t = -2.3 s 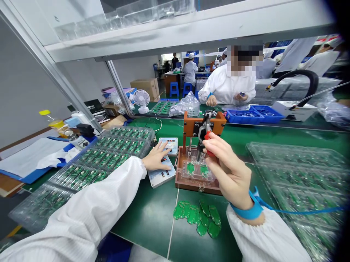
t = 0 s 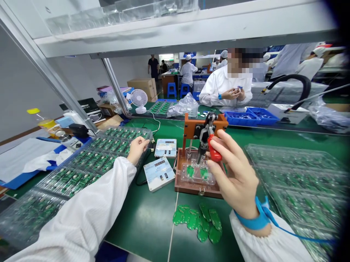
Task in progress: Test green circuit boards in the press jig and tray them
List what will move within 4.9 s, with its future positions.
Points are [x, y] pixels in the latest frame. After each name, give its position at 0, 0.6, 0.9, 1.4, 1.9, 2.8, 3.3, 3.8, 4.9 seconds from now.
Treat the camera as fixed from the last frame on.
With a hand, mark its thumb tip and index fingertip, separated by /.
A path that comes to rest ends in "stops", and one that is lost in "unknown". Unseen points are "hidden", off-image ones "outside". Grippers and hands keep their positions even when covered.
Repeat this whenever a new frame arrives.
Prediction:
red press lever handle: [214, 149] [214, 150] [214, 150] [214, 150] [215, 150] [214, 150] [214, 149] [224, 93] [211, 95]
left hand: [150, 141]/[143, 145] [151, 140]/[144, 145] [151, 140]/[144, 145] [150, 141]/[144, 145] [152, 141]/[145, 146] [152, 142]/[146, 146] [152, 142]/[146, 146] [153, 142]/[146, 147] [187, 172]/[186, 166]

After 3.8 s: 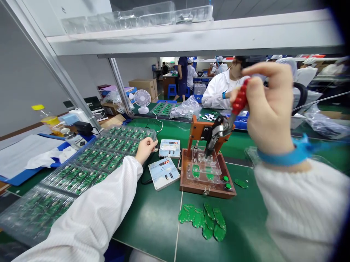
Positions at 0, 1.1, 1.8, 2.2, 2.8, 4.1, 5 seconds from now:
red press lever handle: [241, 98] [220, 99] stops
green oval circuit board: [196, 171] [196, 173] [302, 239] [331, 258] [325, 251] hidden hidden
green oval circuit board: [209, 172] [216, 177] [313, 239] [339, 261] [331, 253] hidden hidden
green oval circuit board: hidden hidden hidden hidden [195, 216] [191, 215] [200, 173]
green oval circuit board: hidden hidden hidden hidden hidden [224, 179] [218, 177]
left hand: [159, 142]/[151, 146] [193, 172]/[192, 166] [206, 229]/[220, 221] [206, 230]/[218, 223] [195, 207]/[198, 209] [189, 226]/[194, 213] [197, 177]/[197, 171]
right hand: [252, 78]/[235, 74] [216, 173]/[215, 170] [307, 236]/[302, 230] [334, 254]/[323, 244] [313, 234]/[313, 237] [218, 183]/[216, 177] [211, 180]/[208, 175]

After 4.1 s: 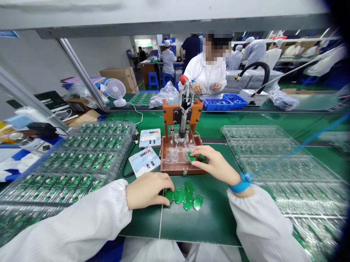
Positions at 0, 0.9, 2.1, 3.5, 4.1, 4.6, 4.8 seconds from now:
red press lever handle: [184, 80] [184, 80] [186, 104] [185, 127] stops
green oval circuit board: [169, 195] [175, 156] [170, 153] stops
green oval circuit board: [192, 156] [188, 156] [182, 153] stops
left hand: [169, 204]/[173, 193] [175, 161]/[176, 155] [144, 142]/[147, 142] [154, 165]/[153, 141] [150, 167]/[151, 142] [150, 168]/[151, 143] [147, 142]/[145, 133]
right hand: [193, 162]/[191, 157] [188, 161]/[185, 157] [195, 111]/[177, 92] [184, 146]/[184, 126] stops

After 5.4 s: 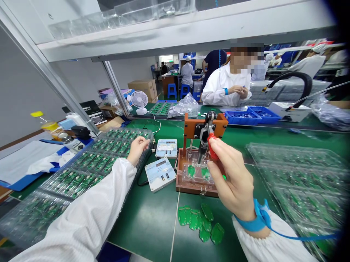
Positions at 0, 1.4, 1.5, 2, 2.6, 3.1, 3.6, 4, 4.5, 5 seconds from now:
red press lever handle: [213, 148] [214, 148] [214, 148] [214, 148] [214, 148] [214, 148] [229, 114] [210, 94] stops
green oval circuit board: [191, 170] [191, 170] [191, 170] [191, 170] [191, 170] [191, 170] [191, 170] [191, 170] [191, 172] [193, 179]
green oval circuit board: [205, 172] [205, 172] [205, 172] [205, 172] [205, 172] [205, 172] [205, 172] [205, 172] [205, 174] [208, 187]
left hand: [152, 140]/[145, 143] [153, 141]/[147, 144] [154, 141]/[147, 144] [155, 141]/[147, 144] [155, 142]/[147, 144] [154, 142]/[148, 144] [155, 142]/[148, 144] [156, 144]/[151, 146] [190, 174]/[192, 164] [189, 174]/[185, 170]
right hand: [210, 163]/[210, 144] [217, 162]/[213, 144] [216, 162]/[213, 144] [216, 161]/[215, 143] [215, 161]/[216, 143] [212, 161]/[215, 143] [233, 120]/[226, 99] [214, 87]/[205, 87] [207, 170]/[205, 165] [205, 183]/[205, 178]

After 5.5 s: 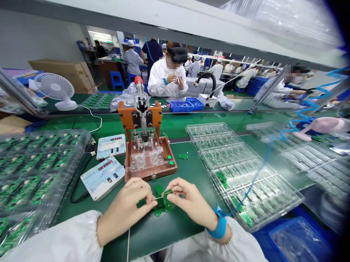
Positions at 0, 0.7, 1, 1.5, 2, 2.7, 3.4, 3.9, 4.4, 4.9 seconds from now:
red press lever handle: [139, 81] [139, 81] [139, 81] [139, 81] [139, 81] [139, 81] [139, 81] [139, 81] [128, 100] [141, 131]
green oval circuit board: [159, 201] [212, 159] [212, 161] [208, 163] stops
green oval circuit board: [168, 199] [214, 157] [214, 159] [206, 160] stops
green oval circuit board: hidden hidden hidden hidden [137, 208] [139, 164] [139, 164] [136, 163] stops
green oval circuit board: [168, 204] [168, 204] [168, 204] [168, 204] [168, 206] [156, 160] [152, 161] [149, 159] stops
left hand: [154, 198]/[147, 205] [154, 200]/[155, 204] [152, 196]/[154, 200] [148, 193]/[152, 193] [138, 218]/[135, 206] [140, 167]/[140, 161] [140, 168]/[141, 164] [101, 150]/[105, 151] [103, 152]/[107, 154] [111, 158]/[111, 148]
right hand: [167, 197]/[167, 191] [212, 154]/[214, 153] [212, 157]/[213, 156] [205, 153]/[205, 151] [166, 211]/[167, 201] [157, 163]/[155, 155] [154, 167]/[151, 159] [159, 93]/[158, 86] [135, 93]/[114, 71] [146, 148]/[128, 136]

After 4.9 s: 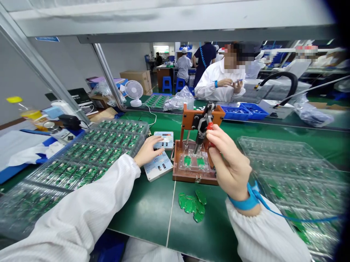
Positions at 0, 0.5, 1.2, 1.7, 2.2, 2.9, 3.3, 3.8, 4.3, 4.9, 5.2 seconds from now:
left hand: [164, 149]/[164, 141] [166, 167]/[167, 144] [165, 169]/[167, 145] [160, 169]/[162, 144] [160, 170]/[162, 145] [147, 132]/[144, 132] [149, 133]/[147, 132] [150, 130]/[147, 134] [147, 131]/[146, 131] stops

